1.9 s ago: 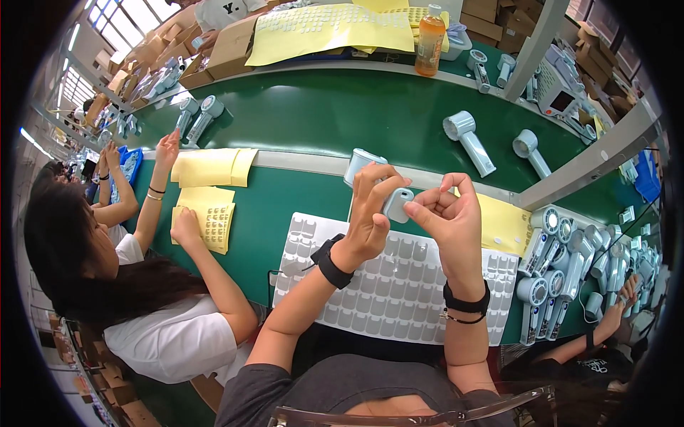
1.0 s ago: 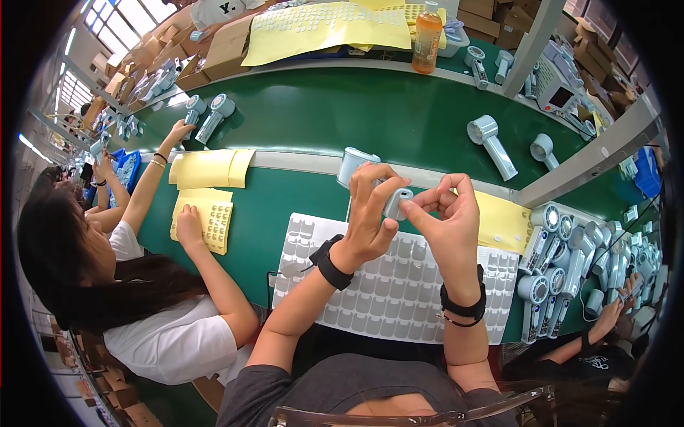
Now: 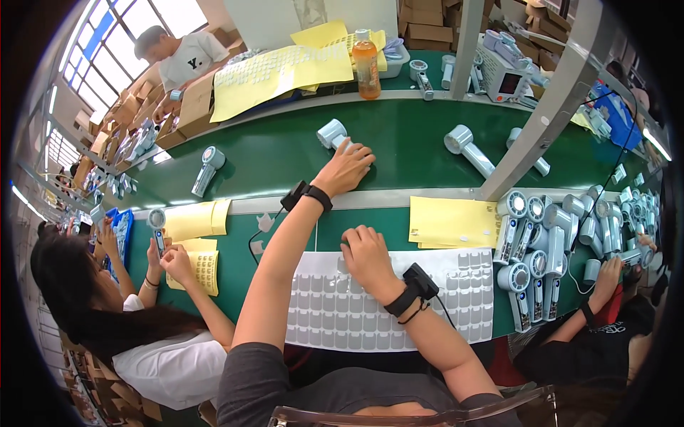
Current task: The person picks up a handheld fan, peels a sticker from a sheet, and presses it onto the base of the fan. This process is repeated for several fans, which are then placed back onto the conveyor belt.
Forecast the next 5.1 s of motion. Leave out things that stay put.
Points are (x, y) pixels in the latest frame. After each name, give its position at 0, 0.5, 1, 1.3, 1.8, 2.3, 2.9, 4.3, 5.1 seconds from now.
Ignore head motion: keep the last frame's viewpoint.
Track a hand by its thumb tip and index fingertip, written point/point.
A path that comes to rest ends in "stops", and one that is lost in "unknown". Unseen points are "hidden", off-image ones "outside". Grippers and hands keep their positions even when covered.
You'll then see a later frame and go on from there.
light blue handheld fan: (340, 141) (465, 166) stops
light blue handheld fan: (207, 171) (207, 171) (207, 171) (207, 171) (207, 171) (207, 171) (207, 171) (228, 201) (229, 225)
left hand: (366, 171)/(372, 159) (429, 405)/(473, 405) (451, 385)/(490, 354) (462, 399)/(491, 364) (457, 401)/(479, 367) (454, 399)/(473, 366) (457, 393)/(473, 358) (232, 175)/(218, 177) (198, 227)/(218, 189)
right hand: (345, 246)/(346, 240) (342, 243)/(344, 239) (342, 238)/(343, 235) (342, 236)/(342, 235) (342, 240)/(344, 239) (337, 235)/(339, 235) (343, 234)/(342, 229) (301, 260)/(298, 252) (295, 243)/(298, 240)

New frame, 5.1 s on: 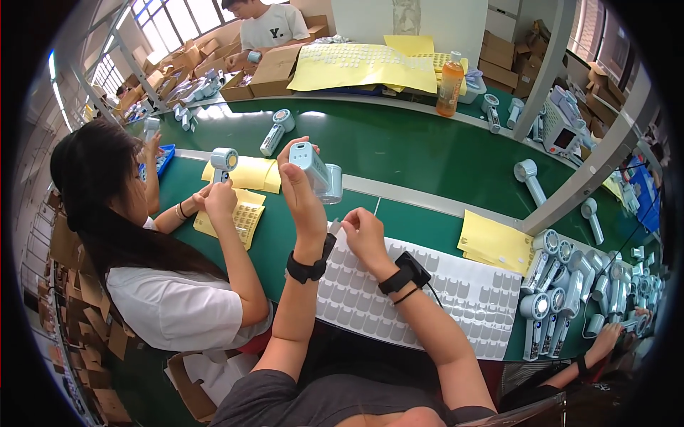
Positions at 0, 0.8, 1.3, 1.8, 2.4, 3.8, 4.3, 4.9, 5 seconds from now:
light blue handheld fan: (316, 172) (411, 195) (409, 197) (411, 195) (416, 184) (417, 149) stops
light blue handheld fan: (277, 131) (277, 131) (277, 131) (277, 131) (277, 131) (363, 136) (353, 140) (396, 183) (413, 194)
gray sticker: (335, 227) (417, 218) (419, 220) (420, 222) (422, 204) hidden hidden hidden hidden
gray sticker: hidden hidden hidden hidden hidden hidden hidden (421, 186) (435, 196)
left hand: (280, 165)/(305, 139) (397, 222)/(423, 196) (405, 230)/(425, 199) (418, 226)/(426, 201) (427, 210)/(429, 187) (358, 164)/(345, 148) (361, 130)/(343, 121) (399, 193)/(392, 163) (412, 207)/(408, 176)
right hand: (342, 222)/(347, 221) (429, 215)/(451, 205) (428, 216)/(455, 208) (427, 218)/(454, 210) (434, 203)/(435, 194) (324, 231)/(328, 228) (327, 229)/(331, 228) (431, 180)/(438, 177) (442, 192)/(450, 186)

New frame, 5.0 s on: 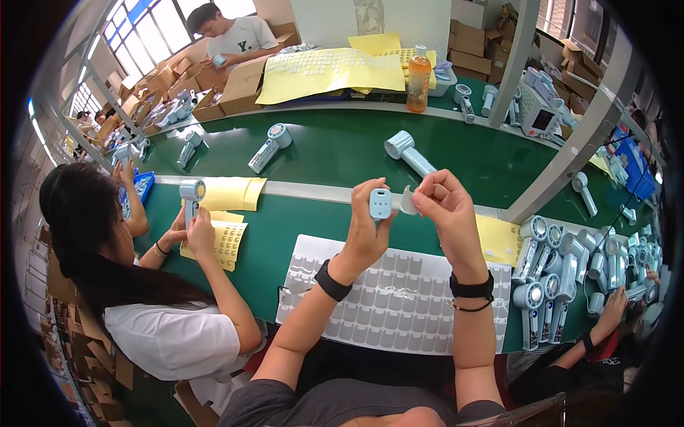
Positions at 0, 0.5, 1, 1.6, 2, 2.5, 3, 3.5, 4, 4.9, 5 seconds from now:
light blue handheld fan: (381, 205) (387, 205) (383, 204) (388, 203) (391, 201) (391, 200) (399, 192) (389, 151) (491, 166) stops
light blue handheld fan: (269, 147) (269, 147) (269, 147) (269, 147) (269, 147) (269, 147) (269, 147) (269, 147) (339, 150) (358, 181) (370, 185)
gray sticker: (408, 201) (400, 224) (400, 226) (399, 226) (398, 226) (395, 229) (415, 220) hidden hidden hidden hidden
gray sticker: hidden hidden hidden hidden hidden hidden hidden hidden hidden (386, 235) (399, 223)
left hand: (388, 212)/(380, 182) (396, 224)/(402, 198) (396, 226)/(401, 201) (396, 226)/(402, 201) (396, 227)/(400, 201) (398, 229)/(400, 204) (422, 223)/(420, 196) (395, 180)/(400, 160) (350, 169)/(334, 157) (371, 194)/(357, 160) (383, 205)/(373, 172)
right hand: (415, 195)/(423, 188) (405, 219)/(429, 199) (407, 220)/(433, 204) (404, 222)/(429, 206) (402, 222)/(427, 206) (401, 224)/(425, 208) (427, 206)/(424, 206) (386, 237)/(386, 225) (344, 271)/(342, 265) (386, 230)/(391, 225) (397, 220)/(404, 209)

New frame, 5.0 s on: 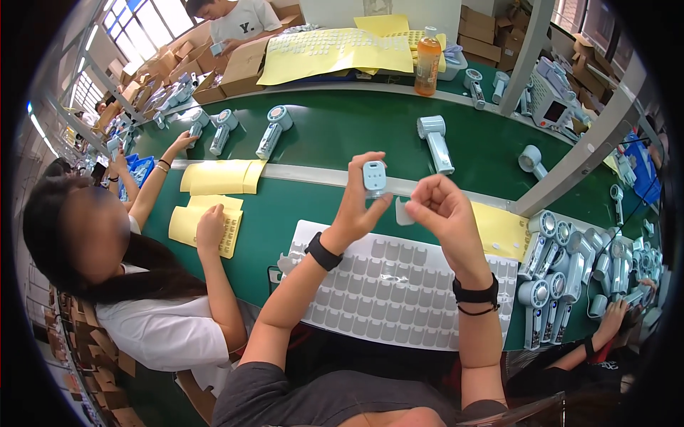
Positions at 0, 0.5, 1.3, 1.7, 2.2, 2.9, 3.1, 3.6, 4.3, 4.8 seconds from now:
light blue handheld fan: (374, 178) (408, 189) (404, 184) (427, 179) (392, 131) (401, 131) stops
light blue handheld fan: (274, 130) (274, 130) (274, 130) (274, 130) (274, 130) (348, 126) (349, 129) (351, 144) (403, 176) (399, 178)
gray sticker: hidden hidden hidden hidden hidden hidden hidden (337, 238) (403, 200) (404, 202)
left hand: (387, 192)/(377, 156) (406, 216)/(410, 186) (405, 216)/(409, 185) (410, 219)/(409, 189) (397, 168)/(405, 155) (340, 154)/(327, 137) (343, 142)/(331, 130) (355, 147)/(338, 131) (406, 205)/(407, 177) (406, 206)/(409, 180)
right hand: (402, 208)/(409, 196) (411, 200)/(435, 183) (406, 200)/(433, 188) (411, 199)/(426, 193) (407, 196)/(413, 190) (330, 260)/(326, 250) (330, 261)/(328, 252) (343, 233)/(347, 230) (410, 196)/(434, 183) (410, 196)/(434, 185)

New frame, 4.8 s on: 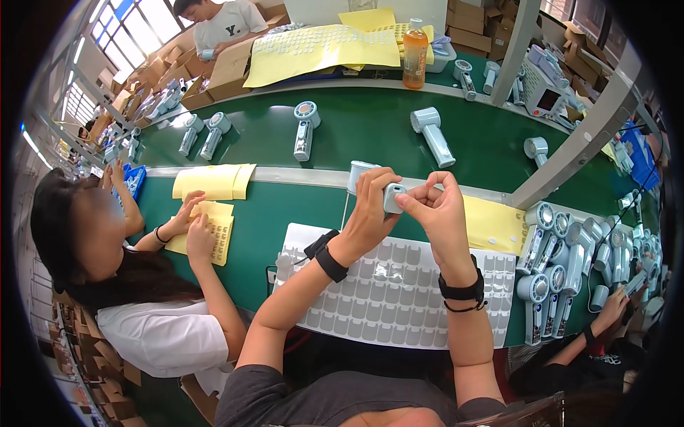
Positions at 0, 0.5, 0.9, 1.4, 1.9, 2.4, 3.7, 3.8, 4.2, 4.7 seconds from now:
light blue handheld fan: (375, 187) (383, 187) (394, 161) (383, 127) (458, 139) stops
light blue handheld fan: (305, 129) (305, 129) (305, 129) (305, 129) (325, 134) (285, 136) (333, 129) (329, 127) (337, 151) (374, 159)
gray sticker: (394, 201) (395, 209) (406, 183) hidden hidden hidden hidden hidden hidden hidden
gray sticker: hidden hidden hidden hidden hidden hidden hidden hidden (387, 162) (424, 173)
left hand: (397, 205)/(398, 178) (408, 216)/(403, 184) (420, 190)/(419, 167) (387, 148)/(386, 132) (333, 136)/(318, 121) (302, 109)/(288, 107) (349, 119)/(332, 102) (355, 123)/(336, 101) (367, 170)/(362, 121) (371, 192)/(390, 138)
right hand: (400, 195)/(424, 182) (400, 202)/(418, 185) (428, 178)/(423, 173) (378, 213)/(382, 202) (345, 253)/(339, 247) (318, 253)/(315, 250) (310, 250)/(309, 244) (312, 246)/(310, 238) (392, 165)/(399, 157) (433, 159)/(446, 138)

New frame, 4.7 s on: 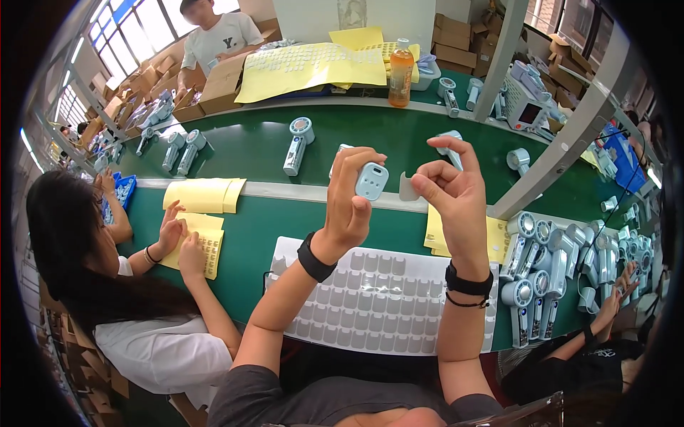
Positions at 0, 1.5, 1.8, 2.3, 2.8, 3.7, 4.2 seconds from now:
light blue handheld fan: (361, 176) hidden (364, 180) (367, 179) (325, 148) (350, 158) (350, 158)
light blue handheld fan: (298, 145) (298, 145) (298, 145) (298, 145) (298, 145) (306, 144) (315, 151)
gray sticker: (407, 188) (390, 194) (390, 194) (381, 195) hidden hidden hidden
right hand: (415, 175)/(427, 155) (397, 185)/(422, 171) (397, 185)/(422, 170) (404, 175)/(429, 167) (391, 190)/(397, 191) (337, 274)/(338, 272) (332, 277)/(331, 271)

